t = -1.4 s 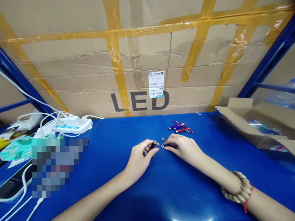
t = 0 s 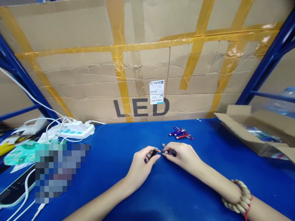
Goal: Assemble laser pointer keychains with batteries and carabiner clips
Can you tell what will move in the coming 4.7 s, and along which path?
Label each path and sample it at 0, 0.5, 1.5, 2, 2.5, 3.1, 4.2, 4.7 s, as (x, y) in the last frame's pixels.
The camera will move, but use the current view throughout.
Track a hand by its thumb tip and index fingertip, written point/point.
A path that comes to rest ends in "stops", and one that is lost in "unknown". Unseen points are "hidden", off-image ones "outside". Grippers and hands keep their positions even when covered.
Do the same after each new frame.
black laser pointer body: (153, 153) (153, 153) (153, 154) (152, 153) (152, 154) (152, 155) (159, 164) (156, 157)
silver button battery stack: (165, 152) (164, 152) (161, 151) (161, 151) (162, 150) (161, 150) (164, 162) (163, 156)
left hand: (160, 154)/(161, 153) (160, 154)/(161, 153) (160, 155)/(161, 153) (159, 154)/(160, 153) (159, 154)/(160, 152) (159, 155)/(161, 154) (159, 164)/(164, 165) (157, 159)/(164, 155)
right hand: (165, 153)/(164, 153) (163, 153)/(161, 151) (164, 150)/(161, 151) (164, 150)/(161, 150) (165, 148)/(161, 147) (163, 149)/(161, 148) (163, 163)/(165, 163) (159, 159)/(165, 162)

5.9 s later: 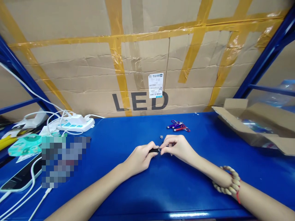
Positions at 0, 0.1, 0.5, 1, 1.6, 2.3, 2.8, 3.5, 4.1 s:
left hand: (156, 152)/(157, 155) (156, 152)/(157, 154) (157, 151)/(159, 153) (156, 151)/(160, 150) stops

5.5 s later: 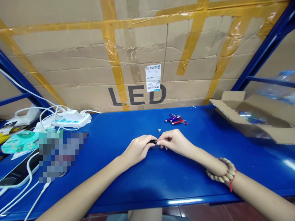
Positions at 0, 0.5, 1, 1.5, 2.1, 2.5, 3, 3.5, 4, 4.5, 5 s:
black laser pointer body: (152, 142) (152, 141) (153, 143) (152, 140) (151, 143) (151, 140) (151, 140) (151, 140) (154, 146) (154, 146) (156, 149)
silver button battery stack: (156, 142) (156, 141) (157, 143) (156, 140) (156, 143) (156, 140) (156, 140) (156, 139) (159, 145) (160, 145) (161, 148)
left hand: (154, 143)/(158, 143) (154, 142)/(158, 141) (154, 143)/(159, 143) (154, 144)/(159, 143) (154, 143)/(158, 143) (153, 143)/(158, 142) (154, 142)/(157, 140) (154, 140)/(158, 141) (157, 147)/(159, 149) (156, 147)/(158, 148) (158, 149)/(161, 150)
right hand: (155, 142)/(159, 148) (156, 141)/(158, 145) (156, 142)/(158, 147) (156, 142)/(159, 145) (155, 142)/(159, 143) (155, 141)/(159, 142) (155, 140)/(158, 140) (161, 139)/(158, 139) (163, 142)/(162, 145) (160, 144)/(162, 146) (159, 148)/(162, 149)

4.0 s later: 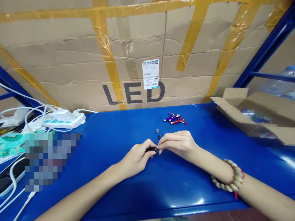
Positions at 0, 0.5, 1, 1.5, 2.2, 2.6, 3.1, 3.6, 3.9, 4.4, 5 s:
black laser pointer body: (151, 149) (151, 149) (153, 152) (154, 149) (151, 147) (154, 150) (152, 146) (149, 143) (149, 144) (150, 144) (151, 147)
silver button battery stack: (157, 149) (157, 148) (159, 151) (158, 148) (154, 146) (156, 149) (155, 144) (154, 141) (154, 141) (154, 143) (156, 145)
left hand: (154, 150)/(157, 152) (153, 151)/(156, 152) (155, 152)/(158, 153) (155, 150)/(160, 148) (151, 148)/(151, 155) (154, 150)/(156, 154) (152, 147)/(156, 146) (150, 145)/(155, 142) (150, 145)/(153, 143) (151, 145)/(155, 145) (152, 147)/(157, 147)
right hand: (161, 146)/(160, 148) (158, 147)/(160, 149) (156, 152)/(160, 152) (158, 150)/(161, 150) (155, 146)/(161, 151) (155, 150)/(162, 159) (152, 146)/(161, 156) (156, 144)/(155, 138) (158, 143)/(156, 140) (159, 140)/(157, 141) (160, 142)/(158, 145)

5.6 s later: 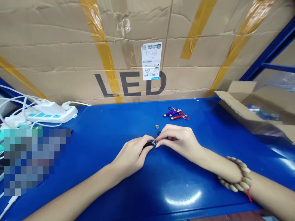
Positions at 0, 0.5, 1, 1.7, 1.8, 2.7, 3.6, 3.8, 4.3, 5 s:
black laser pointer body: (149, 144) (148, 144) (150, 147) (151, 151) (151, 150) (151, 148) (152, 148) (151, 146) (151, 148) (152, 150)
silver button battery stack: (155, 142) (154, 142) (157, 147) (157, 150) (158, 150) (157, 147) (158, 146) (157, 144) (158, 145) (158, 148)
left hand: (151, 145)/(156, 144) (152, 145)/(156, 143) (152, 149)/(157, 150) (153, 151)/(155, 154) (153, 150)/(155, 153) (153, 149)/(157, 150) (154, 149)/(157, 147) (153, 147)/(156, 145) (154, 149)/(157, 147) (156, 152)/(156, 150)
right hand: (157, 142)/(156, 141) (157, 141)/(156, 141) (154, 149)/(160, 145) (153, 153)/(158, 150) (154, 153)/(158, 149) (154, 152)/(158, 149) (156, 146)/(158, 145) (156, 146)/(158, 144) (159, 146)/(160, 146) (159, 149)/(160, 147)

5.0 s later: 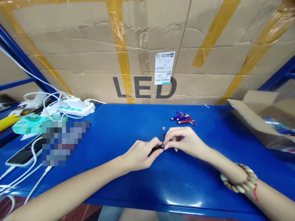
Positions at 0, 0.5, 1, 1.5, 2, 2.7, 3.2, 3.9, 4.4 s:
black laser pointer body: (158, 147) (158, 147) (158, 143) (161, 148) (160, 148) (159, 146) (159, 148) (157, 140) (156, 140)
silver button battery stack: (163, 146) (163, 146) (162, 143) (166, 147) (163, 147) (163, 145) (162, 147) (160, 139) (160, 139)
left hand: (161, 150)/(161, 148) (159, 149)/(161, 149) (158, 146)/(162, 143) (160, 147)/(164, 151) (159, 149)/(161, 154) (159, 146)/(163, 147) (160, 148)/(162, 148) (156, 141)/(162, 140) (156, 141)/(161, 141)
right hand: (164, 146)/(165, 146) (163, 148)/(165, 145) (162, 144)/(163, 143) (163, 148)/(168, 146) (162, 147)/(170, 157) (160, 146)/(167, 156) (157, 149)/(168, 159) (161, 142)/(163, 140) (168, 139)/(162, 140)

